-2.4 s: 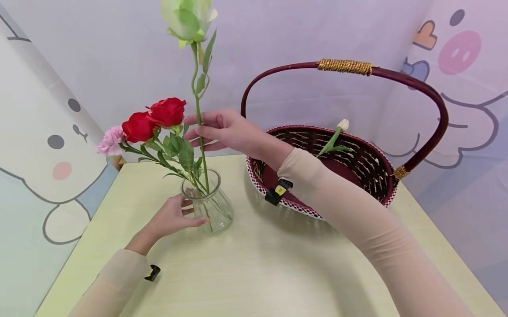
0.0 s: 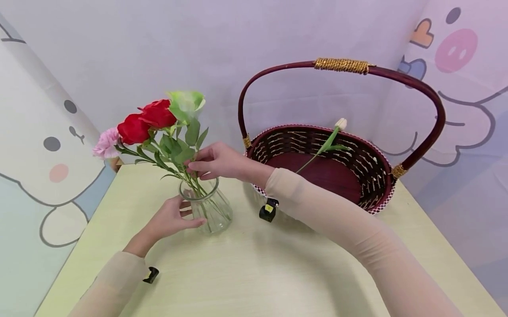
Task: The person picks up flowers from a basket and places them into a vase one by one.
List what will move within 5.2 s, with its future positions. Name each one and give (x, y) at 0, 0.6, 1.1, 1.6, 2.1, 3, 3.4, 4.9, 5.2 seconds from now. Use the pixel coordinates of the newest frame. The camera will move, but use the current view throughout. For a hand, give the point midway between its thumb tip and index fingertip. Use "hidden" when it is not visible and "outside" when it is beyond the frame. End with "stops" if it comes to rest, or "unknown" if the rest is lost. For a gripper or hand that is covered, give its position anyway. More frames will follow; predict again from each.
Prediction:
pale green rose: (191, 152) (193, 154) (187, 155) (182, 156) (183, 156) (192, 154) (196, 152) (198, 157) (198, 157)
right hand: (185, 168) (188, 172) (186, 172) (183, 175) (183, 171) (186, 153) (191, 144) (258, 127) (280, 138)

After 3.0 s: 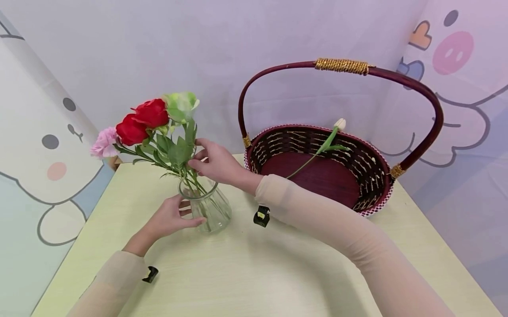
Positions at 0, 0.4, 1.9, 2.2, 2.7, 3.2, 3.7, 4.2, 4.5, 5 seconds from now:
right hand: (185, 152) (190, 143) (258, 127) (280, 138) (303, 158) (308, 166) (312, 159) stops

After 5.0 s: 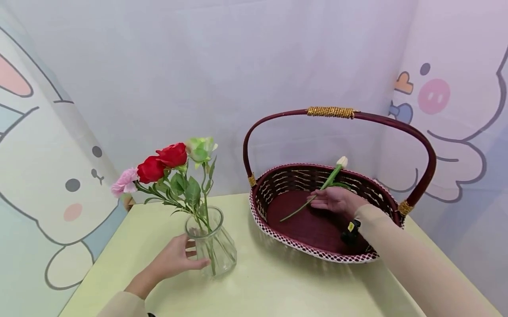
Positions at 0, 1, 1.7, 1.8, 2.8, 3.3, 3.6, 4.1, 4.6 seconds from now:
white tulip: (321, 190) (309, 175) (286, 190) (284, 191) (259, 204) (249, 202) (236, 199) (203, 163) (190, 141)
right hand: (314, 194) (305, 179) (281, 195) (279, 197) (257, 217) (247, 218) (235, 217) (196, 179) (178, 157)

